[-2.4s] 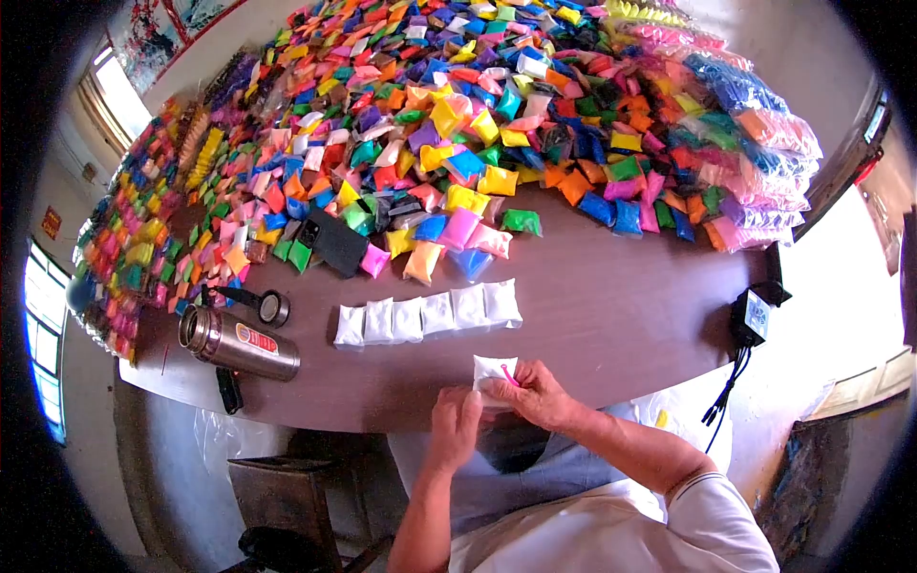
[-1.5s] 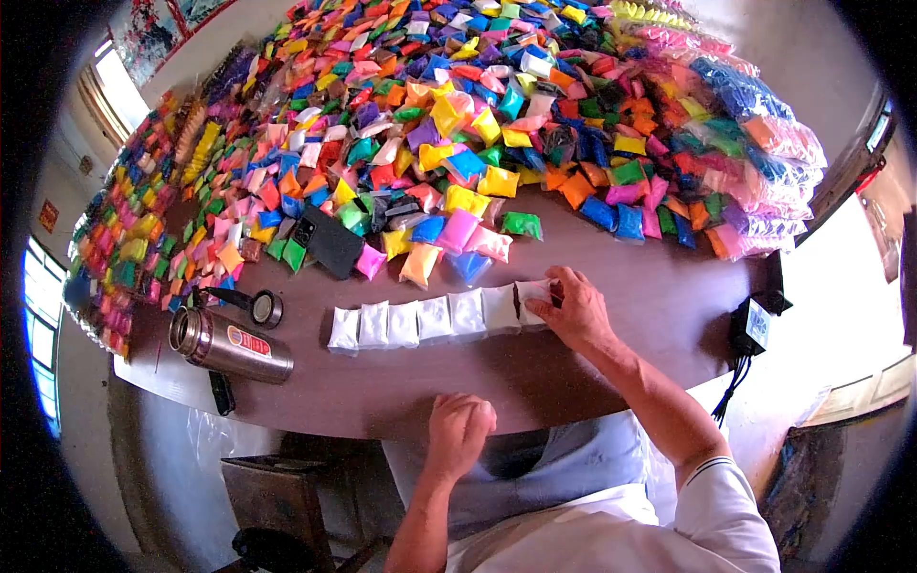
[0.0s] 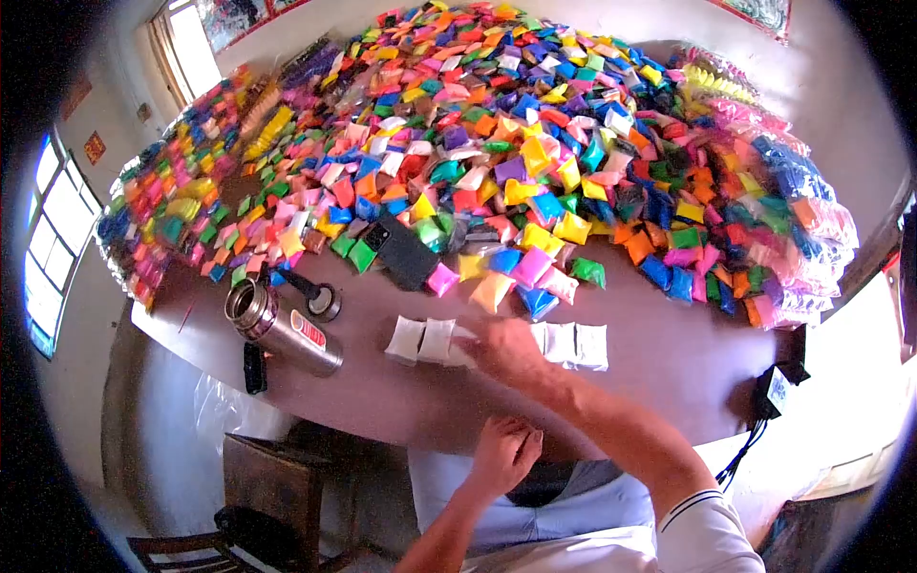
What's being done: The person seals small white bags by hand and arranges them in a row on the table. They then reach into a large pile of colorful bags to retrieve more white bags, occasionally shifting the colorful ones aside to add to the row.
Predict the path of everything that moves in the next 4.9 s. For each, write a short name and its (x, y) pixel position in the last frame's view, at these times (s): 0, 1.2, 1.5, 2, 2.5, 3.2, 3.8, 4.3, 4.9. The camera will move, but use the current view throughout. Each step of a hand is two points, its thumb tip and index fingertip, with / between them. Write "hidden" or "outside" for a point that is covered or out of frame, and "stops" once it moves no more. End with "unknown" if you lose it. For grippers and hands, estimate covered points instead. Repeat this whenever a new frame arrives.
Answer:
small white bag: (618, 122) (618, 122) (614, 119) (596, 241) (546, 423) (563, 418) (559, 416) (564, 415) (550, 416)
thin pink tool: hidden hidden hidden (616, 238) (558, 406) (585, 397) (584, 389) (587, 392) (566, 398)
right hand: (463, 343)/(466, 330) (641, 133)/(643, 129) (616, 131)/(621, 111) (600, 268)/(588, 238) (566, 433)/(542, 397) (563, 413)/(556, 422) (560, 407)/(550, 408) (574, 413)/(553, 400) (543, 416)/(543, 416)

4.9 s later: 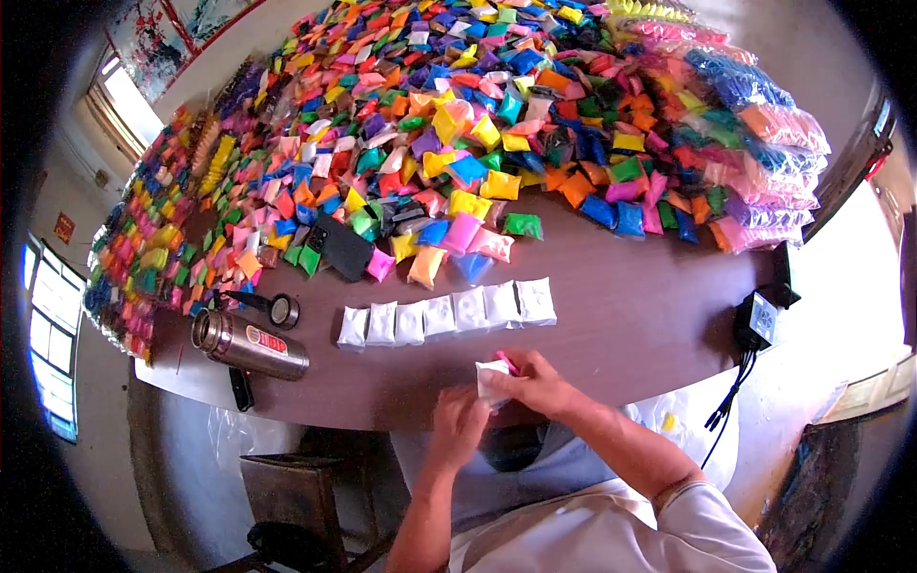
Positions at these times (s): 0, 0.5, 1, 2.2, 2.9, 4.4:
thin pink tool: (506, 361) (513, 358) (513, 374) hidden hidden (518, 377)
left hand: (482, 401)/(490, 392) (480, 396)/(490, 404) (477, 396)/(486, 398) (473, 395)/(481, 388) (471, 398)/(477, 396) (483, 403)/(487, 411)

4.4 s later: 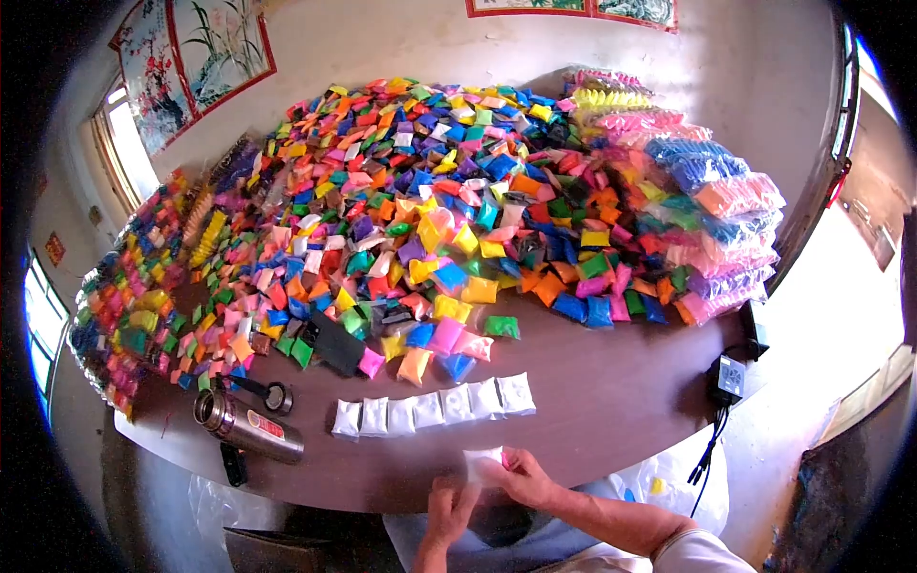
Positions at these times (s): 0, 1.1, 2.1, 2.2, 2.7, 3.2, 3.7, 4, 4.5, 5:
small white bag: (484, 466) (550, 387) stops
small white bag: hidden hidden (442, 218) (442, 218) (439, 222) (492, 253) (540, 426) (521, 463) (518, 483) (523, 511)
thin pink tool: (504, 460) (566, 368) (564, 326) (536, 285) (527, 262) (518, 239) (556, 408) (533, 439) (550, 464) (544, 492)
left hand: (474, 484)/(478, 491) (489, 484)/(481, 493) (564, 438)/(546, 450) (563, 435)/(547, 447) (552, 443)/(549, 448) (542, 425)/(546, 441) (503, 434)/(528, 439) (494, 466)/(514, 469) (505, 500)/(519, 510) (521, 529)/(535, 543)
right hand: (483, 465)/(476, 472) (549, 379)/(563, 362) (548, 325)/(553, 331) (523, 284)/(528, 284) (440, 213)/(455, 213) (510, 246)/(506, 251) (540, 424)/(533, 427) (517, 456)/(511, 467) (532, 477)/(523, 479) (521, 515)/(519, 520)

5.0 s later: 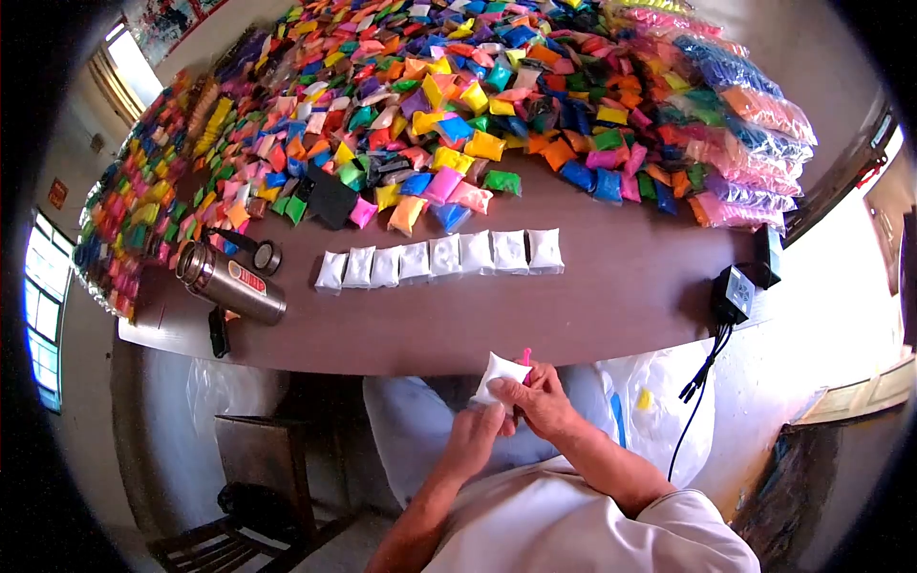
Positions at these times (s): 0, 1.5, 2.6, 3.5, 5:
small white bag: (500, 381) (495, 402) (495, 404) (490, 399) (502, 408)
thin pink tool: (526, 360) (517, 395) (526, 394) (522, 400) (524, 404)
left hand: (495, 403)/(509, 426) (486, 420)/(507, 436) (487, 421)/(504, 438) (481, 419)/(496, 436) (491, 428)/(500, 451)
right hand: (497, 384)/(494, 391) (497, 403)/(498, 408) (506, 396)/(514, 416) (501, 408)/(489, 411) (499, 412)/(498, 429)

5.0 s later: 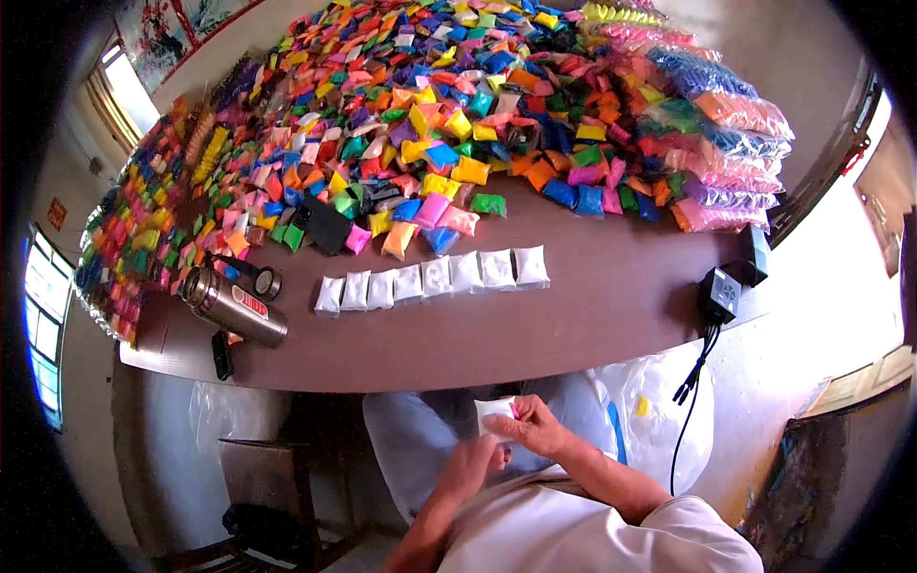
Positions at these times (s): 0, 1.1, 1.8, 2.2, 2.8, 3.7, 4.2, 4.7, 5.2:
small white bag: (496, 417) (487, 419) (578, 270) (567, 261) (560, 262) stops
thin pink tool: (516, 411) hidden (593, 271) (579, 251) (584, 247) (473, 261) (436, 269) hidden hidden
left hand: (487, 437)/(498, 460) (480, 436)/(490, 460) (464, 423)/(472, 454) (395, 349)/(411, 381) (375, 305)/(371, 323) (391, 311)/(384, 321) stops
right hand: (492, 420)/(492, 437) (485, 423)/(484, 431) (580, 269)/(583, 277) (565, 261)/(581, 261) (562, 255)/(573, 244) (471, 264)/(478, 251) (435, 272)/(439, 258) (400, 277)/(406, 267) (357, 290)/(357, 273)

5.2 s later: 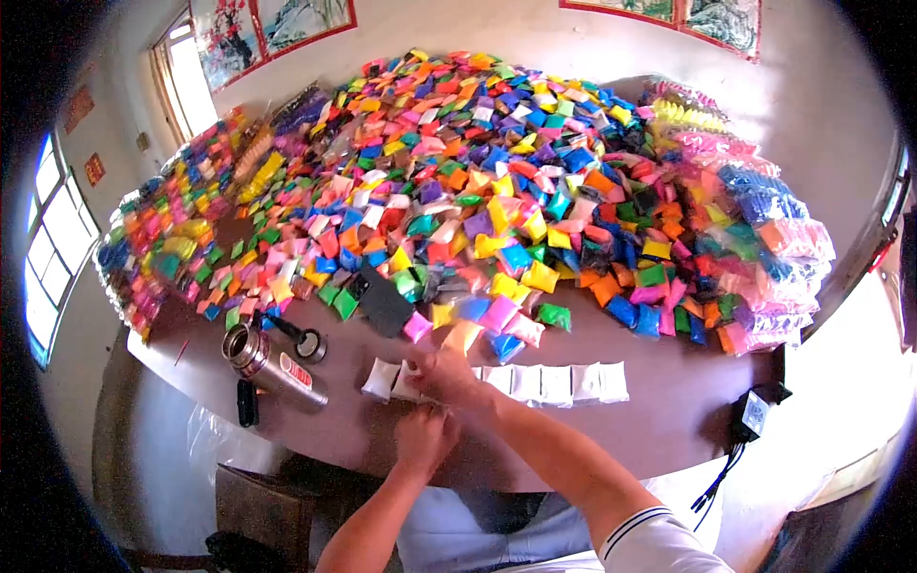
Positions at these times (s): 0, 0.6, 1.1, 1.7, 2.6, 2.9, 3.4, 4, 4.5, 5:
small white bag: hidden hidden hidden hidden (554, 171) (550, 171) (554, 233) (506, 398) (472, 437) (470, 436)
thin pink tool: hidden hidden hidden hidden hidden hidden hidden (527, 380) (491, 442) (492, 435)
small yellow bag: (490, 245) (490, 245) (489, 243) (498, 246) (512, 250) stops
left hand: (450, 417)/(441, 419) (452, 416)/(444, 415) (450, 418)/(442, 422) (450, 421)/(444, 423) (448, 418)/(439, 425) (443, 417)/(436, 426) (449, 415)/(443, 420) (442, 417)/(438, 431) (467, 450)/(474, 450) (464, 451)/(471, 455)
right hand: (413, 380)/(414, 363) (411, 362)/(416, 354) (459, 259)/(472, 254) (488, 249)/(488, 254) (578, 168)/(578, 167) (553, 170)/(558, 161) (566, 225)/(570, 236) (505, 389)/(498, 387) (475, 444)/(475, 441) (483, 438)/(477, 441)

